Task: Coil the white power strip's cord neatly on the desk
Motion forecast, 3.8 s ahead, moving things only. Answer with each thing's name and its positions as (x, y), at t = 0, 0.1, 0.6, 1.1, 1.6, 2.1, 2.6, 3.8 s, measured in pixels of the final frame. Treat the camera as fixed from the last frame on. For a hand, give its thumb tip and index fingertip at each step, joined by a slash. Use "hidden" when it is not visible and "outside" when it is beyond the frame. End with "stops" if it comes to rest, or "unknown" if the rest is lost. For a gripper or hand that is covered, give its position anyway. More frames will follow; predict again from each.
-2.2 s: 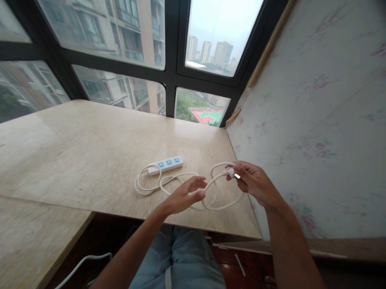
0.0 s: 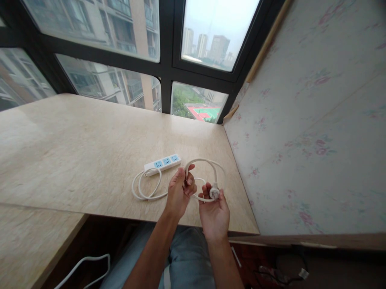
left hand: (183, 168)/(194, 166) (183, 165)/(194, 166) (194, 166)/(197, 170) (201, 168)/(206, 173) (201, 198)/(197, 203) (200, 177)/(206, 183) (206, 189)/(204, 179) (163, 159)/(179, 175)
right hand: (220, 189)/(215, 188) (218, 192)/(216, 191) (220, 201)/(217, 202) (228, 189)/(224, 193) (243, 184)/(237, 188) (225, 187)/(220, 189) (214, 185)/(209, 184) (212, 189)/(213, 179)

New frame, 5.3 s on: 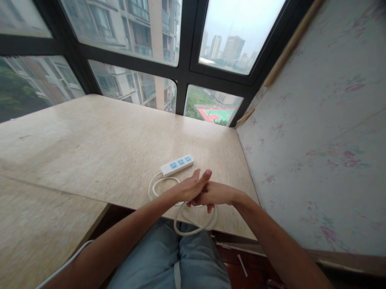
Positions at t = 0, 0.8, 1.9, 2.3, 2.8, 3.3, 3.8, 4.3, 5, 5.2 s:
left hand: (210, 172)/(208, 176) (186, 189)/(187, 187) (149, 166)/(150, 169) (187, 210)/(175, 211) (219, 196)/(217, 180) (226, 194)/(223, 185) (201, 168)/(199, 175) (206, 173)/(208, 178) (196, 169)/(204, 178) (194, 169)/(200, 183)
right hand: (194, 204)/(190, 207) (230, 164)/(239, 169) (300, 184)/(302, 181) (295, 176)/(295, 174) (262, 181)/(257, 181) (287, 192)/(283, 196) (272, 184)/(273, 189) (240, 190)/(240, 196) (227, 194)/(226, 194) (223, 198)/(223, 194)

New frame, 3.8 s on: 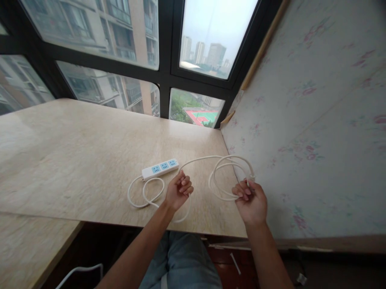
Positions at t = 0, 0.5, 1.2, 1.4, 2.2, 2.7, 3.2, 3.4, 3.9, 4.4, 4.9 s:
left hand: (184, 172)/(183, 180) (189, 177)/(191, 182) (179, 174)/(188, 182) (177, 173)/(184, 187) (180, 172)/(185, 188) (182, 180)/(187, 188) (190, 184)/(195, 188) (185, 180)/(191, 184) (192, 186)/(192, 185) (191, 184)/(189, 189) (182, 178)/(180, 185)
right hand: (250, 181)/(252, 187) (223, 191)/(223, 197) (211, 196)/(210, 196) (207, 200)/(208, 196) (207, 197)/(206, 203) (225, 196)/(216, 201) (217, 196)/(210, 201) (211, 197)/(205, 201) (206, 199)/(200, 203) (208, 196)/(200, 198) (201, 200)/(193, 201)

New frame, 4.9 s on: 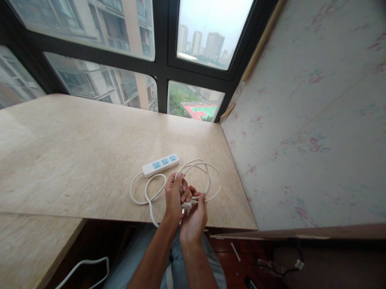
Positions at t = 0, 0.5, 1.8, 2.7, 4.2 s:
left hand: (183, 174)/(182, 180) (187, 182)/(187, 179) (165, 170)/(180, 178) (177, 174)/(186, 178) (186, 191)/(186, 191)
right hand: (203, 194)/(195, 196) (207, 188)/(200, 193) (199, 201)/(198, 193) (209, 185)/(208, 199) (216, 181)/(213, 195)

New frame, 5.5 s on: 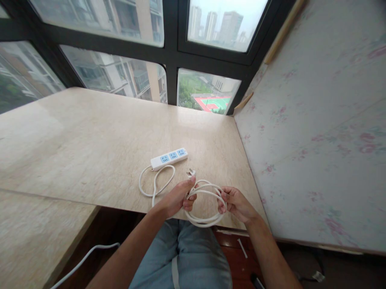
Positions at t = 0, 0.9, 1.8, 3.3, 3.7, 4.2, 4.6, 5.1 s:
white power strip with cord: (169, 158) (171, 157) (170, 155) (152, 146) (151, 144) (157, 146) stops
left hand: (195, 177)/(198, 191) (210, 201)/(215, 188) (219, 175)/(207, 143) (149, 166)/(151, 169) (176, 165)/(176, 148) (201, 150)/(194, 162) (208, 157)/(204, 166) (212, 148)/(218, 158)
right hand: (222, 194)/(218, 197) (213, 192)/(204, 169) (222, 172)/(216, 167) (285, 127)/(285, 129) (256, 148)/(253, 149) (270, 159)/(264, 160) (246, 165)/(242, 165) (239, 170)/(235, 174)

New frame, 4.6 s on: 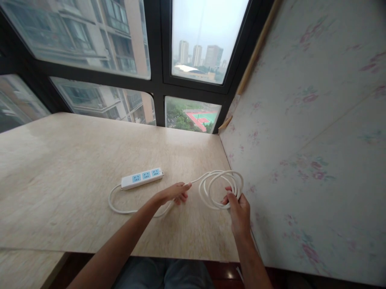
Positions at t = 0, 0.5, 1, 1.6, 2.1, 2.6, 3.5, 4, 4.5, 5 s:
left hand: (192, 183)/(190, 191) (194, 175)/(203, 183) (199, 176)/(208, 181) (204, 170)/(202, 171) (202, 167)/(199, 167) (203, 180)/(201, 171) (189, 174)/(189, 169) (192, 184)/(192, 176) (177, 177)/(180, 175) (170, 174)/(173, 174)
right hand: (228, 190)/(226, 189) (222, 196)/(219, 200) (214, 190)/(213, 189) (199, 186)/(197, 188) (194, 189)/(195, 185) (195, 186)/(192, 174) (208, 184)/(201, 179) (198, 182)/(200, 189) (200, 184)/(200, 189) (199, 188)/(198, 194)

